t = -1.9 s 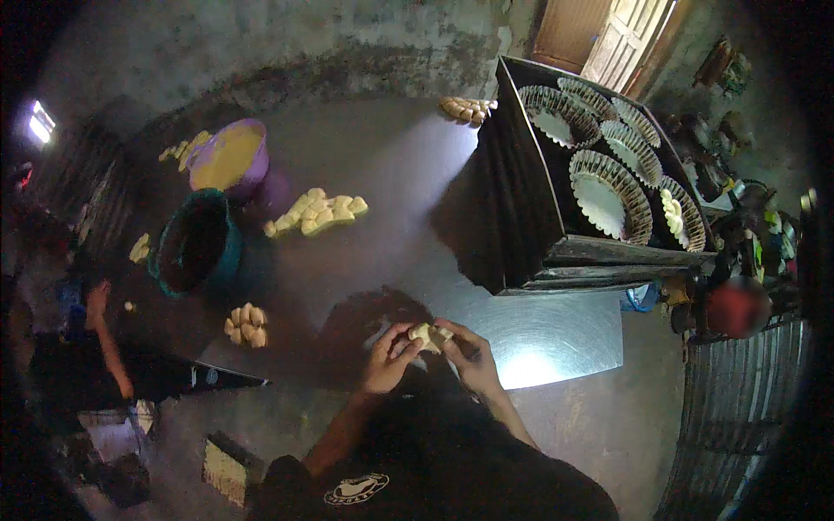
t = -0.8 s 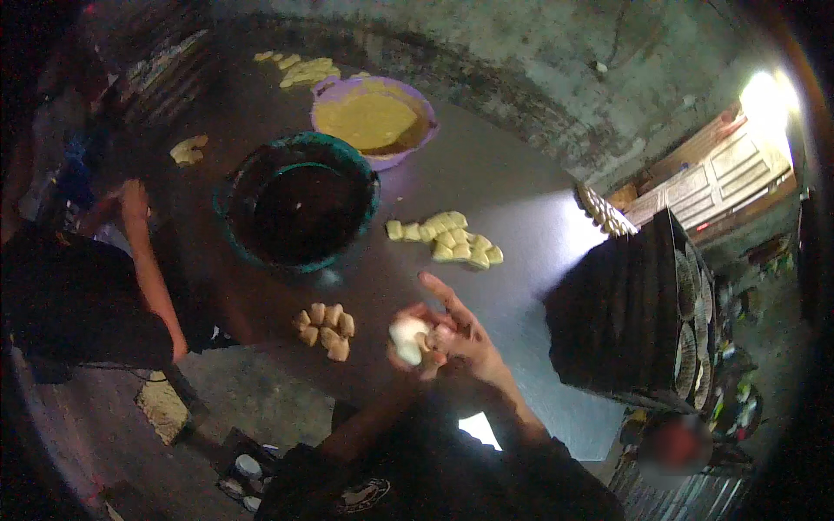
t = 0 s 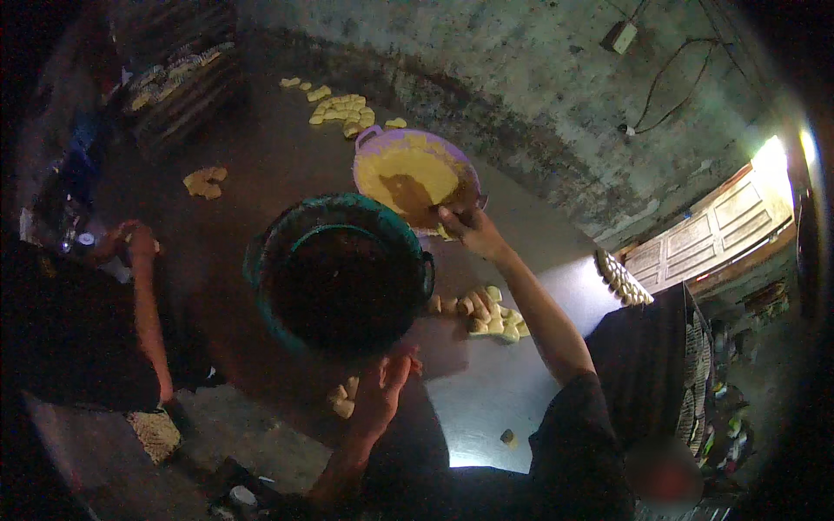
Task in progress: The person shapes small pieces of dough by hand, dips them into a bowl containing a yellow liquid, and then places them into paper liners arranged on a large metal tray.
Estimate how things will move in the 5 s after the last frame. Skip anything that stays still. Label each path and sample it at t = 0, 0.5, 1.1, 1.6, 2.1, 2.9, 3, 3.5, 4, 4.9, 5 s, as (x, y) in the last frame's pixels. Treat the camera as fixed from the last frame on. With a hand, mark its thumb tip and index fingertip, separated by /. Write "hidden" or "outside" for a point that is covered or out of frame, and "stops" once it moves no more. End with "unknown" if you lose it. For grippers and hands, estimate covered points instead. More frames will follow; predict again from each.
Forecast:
pale yellow dough piece: (450, 228) (511, 415) (523, 497) (522, 498) (465, 459) (454, 415) stops
pale yellow dough piece: (508, 438) (508, 438) (508, 438) (508, 438) (508, 438) (496, 443) (497, 451) (540, 471) (440, 407) (443, 307) (460, 354)
left hand: (407, 365)/(410, 349) (483, 423)/(505, 408) (518, 487)/(523, 478) (522, 497)/(530, 483) (462, 446)/(466, 444) (461, 446)/(461, 440) (483, 455)/(484, 445) (542, 499)/(541, 471) (473, 400)/(455, 373) (417, 346)/(435, 330) (435, 354)/(462, 340)
right hand: (444, 218)/(440, 220) (530, 434)/(534, 405) (537, 517)/(543, 512) (531, 503)/(543, 488) (462, 472)/(484, 444) (497, 444)/(503, 433) (500, 455)/(504, 439) (528, 476)/(537, 447) (472, 404)/(460, 356) (465, 295)/(455, 272) (487, 343)/(485, 311)

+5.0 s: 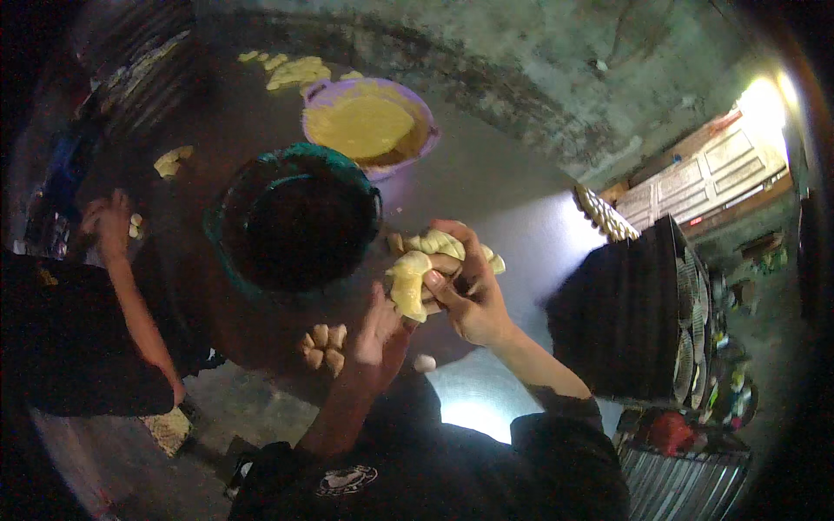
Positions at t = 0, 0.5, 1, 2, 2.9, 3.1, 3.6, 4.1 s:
pale yellow dough piece: (409, 284) (525, 384) (551, 449) (431, 409) (425, 362) stops
pale yellow dough piece: hidden hidden hidden hidden (486, 290) (509, 371) (576, 432) (483, 421)
pale yellow dough piece: hidden hidden hidden (498, 269) (510, 313) (530, 398) (619, 440) (561, 420)
pale yellow dough piece: hidden hidden hidden hidden (476, 272) (516, 359) (528, 361) (539, 362)
left hand: (380, 284)/(415, 271) (520, 400)/(522, 371) (538, 426)/(543, 415) (427, 401)/(430, 395) (441, 410)/(438, 401) (470, 402)/(467, 393) (518, 429)/(518, 418) (488, 422)/(494, 415)
right hand: (433, 268)/(429, 235) (529, 394)/(534, 384) (558, 458)/(562, 455) (427, 412)/(436, 383) (491, 299)/(504, 302) (504, 391)/(510, 386) (591, 422)/(598, 417) (543, 417)/(543, 406)

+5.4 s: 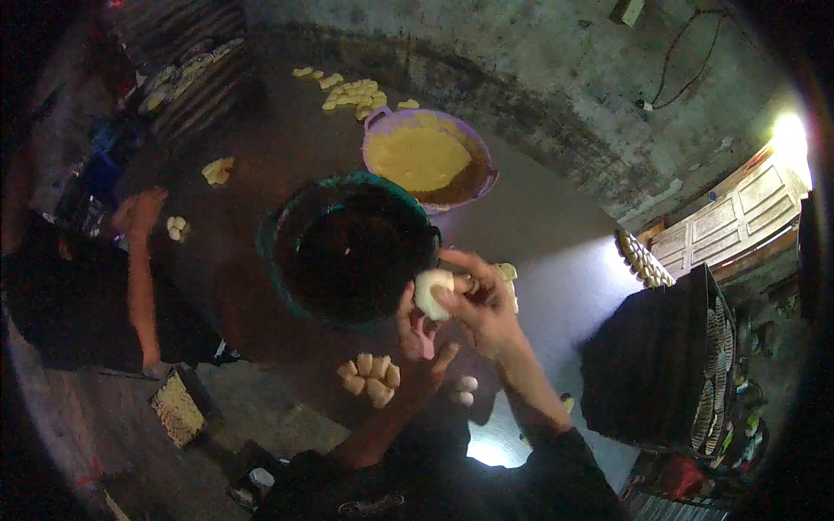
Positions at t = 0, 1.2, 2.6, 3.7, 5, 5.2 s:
pale yellow dough piece: (433, 293) (525, 412) (515, 488) (437, 383) (446, 394) (446, 394)
pale yellow dough piece: (526, 436) hidden hidden (529, 435) (489, 431) (495, 394)
left hand: (451, 341)/(414, 294) (475, 390)/(497, 367) (487, 457)/(503, 440) (435, 379)/(425, 372) (498, 432)/(507, 412) (485, 398)/(483, 375)
right hand: (443, 289)/(440, 252) (526, 416)/(533, 376) (502, 487)/(512, 458) (541, 437)/(540, 426) (499, 438)/(514, 414) (502, 408)/(513, 379)

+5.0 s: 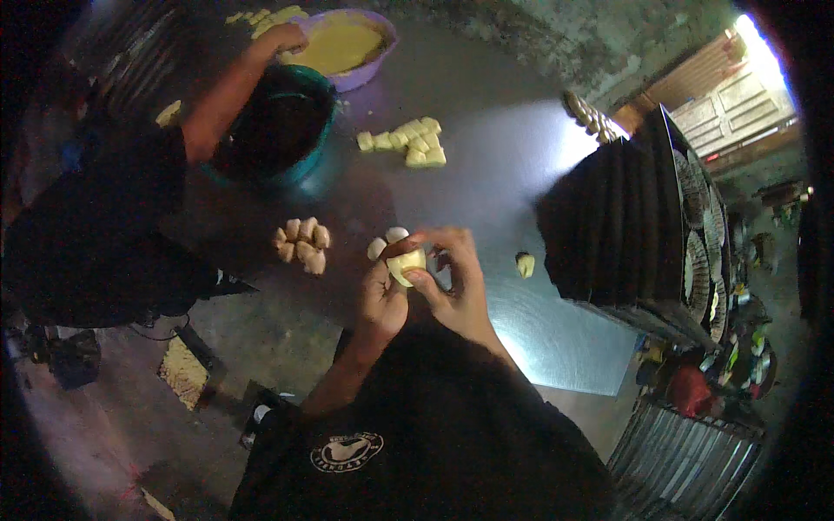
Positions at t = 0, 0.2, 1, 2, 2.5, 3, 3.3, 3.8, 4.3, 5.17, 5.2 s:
pale yellow dough piece: (407, 266) (377, 199) (278, 86) (361, 171) (478, 264) (505, 376) (484, 356) (394, 306) (384, 269) stops
pale yellow dough piece: (525, 264) (525, 264) (525, 264) (525, 264) (525, 264) (525, 264) (525, 264) (525, 264) (525, 264) (494, 295) (490, 293)
left hand: (414, 265)/(420, 238) (375, 208)/(373, 186) (310, 132)/(292, 113) (334, 196)/(360, 181) (426, 261)/(429, 228) (472, 351)/(476, 319) (448, 340)/(453, 314) (382, 305)/(385, 294) (381, 288)/(374, 276) (469, 304)/(459, 272) (469, 312)/(457, 270)
right hand: (415, 270)/(427, 238) (399, 220)/(406, 186) (307, 80)/(309, 70) (390, 177)/(386, 158) (479, 288)/(486, 274) (498, 366)/(498, 360) (482, 349)/(491, 320) (390, 316)/(403, 289) (414, 274)/(430, 265) (487, 293)/(491, 278) (483, 294)/(486, 276)

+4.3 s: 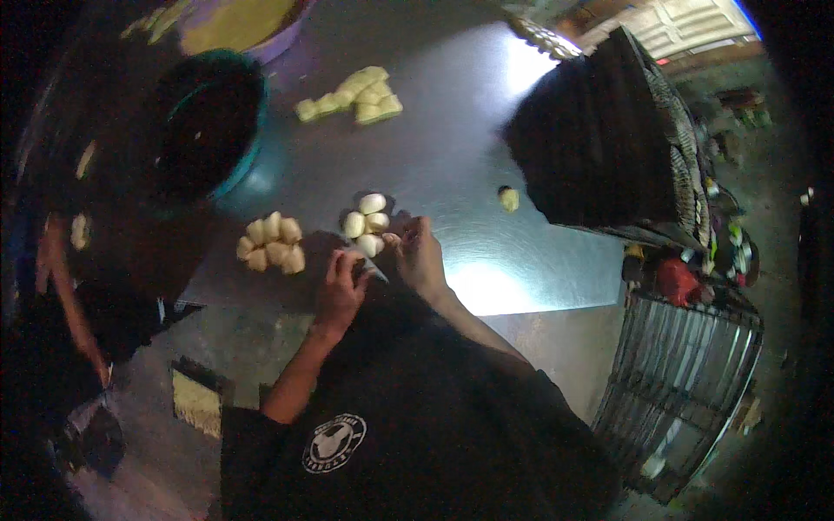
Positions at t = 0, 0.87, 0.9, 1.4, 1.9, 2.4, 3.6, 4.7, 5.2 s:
pale yellow dough piece: (509, 198) (506, 253) (503, 251) (313, 211) (286, 37) (273, 113) (564, 312) (400, 227) (397, 229)
left hand: (368, 261)/(357, 251) (481, 266)/(460, 232) (485, 275)/(461, 233) (360, 182)/(350, 151) (295, 128)/(299, 120) (278, 161)/(282, 137) (493, 302)/(498, 272) (371, 241)/(353, 219) (318, 277)/(310, 267)
right hand: (399, 238)/(414, 223) (494, 248)/(494, 231) (491, 250)/(491, 231) (336, 181)/(317, 130) (269, 31)/(272, 30) (288, 75)/(275, 63) (557, 301)/(562, 296) (401, 234)/(406, 214) (348, 258)/(328, 252)

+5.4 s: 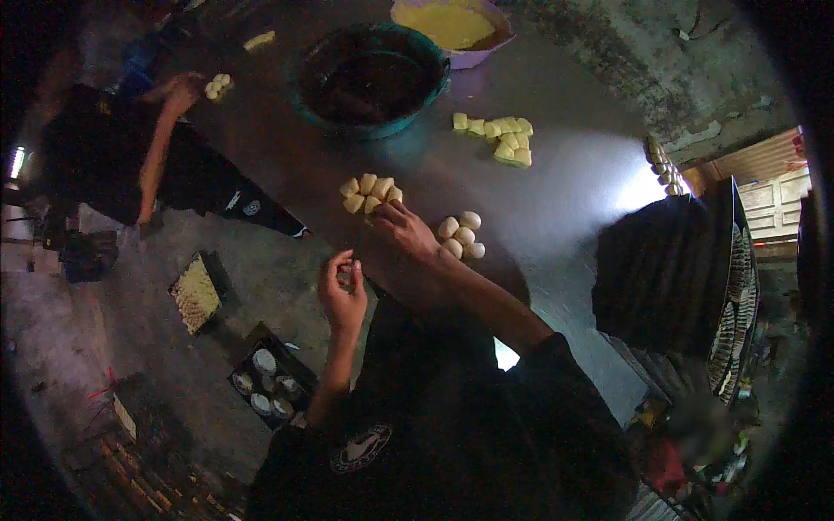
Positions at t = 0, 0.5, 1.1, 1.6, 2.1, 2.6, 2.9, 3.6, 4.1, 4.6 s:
pale yellow dough piece: (379, 218) (499, 313) (428, 151) (452, 49) (438, 86) (530, 217) (599, 319) (606, 369) (599, 354) (511, 257)
left hand: (358, 263)/(351, 254) (463, 305)/(467, 281) (467, 189)/(478, 174) (428, 183)/(435, 176) (404, 146)/(427, 145) (486, 238)/(491, 208) (521, 281)/(546, 264) (545, 332)/(558, 322) (545, 310)/(559, 298) (477, 257)/(487, 242)
right hand: (380, 242)/(371, 228) (487, 299)/(486, 284) (458, 148)/(452, 121) (433, 37)/(440, 34) (466, 79)/(456, 74) (529, 254)/(537, 220) (569, 337)/(588, 304) (585, 374)/(603, 366) (578, 333)/(595, 322) (491, 280)/(516, 237)

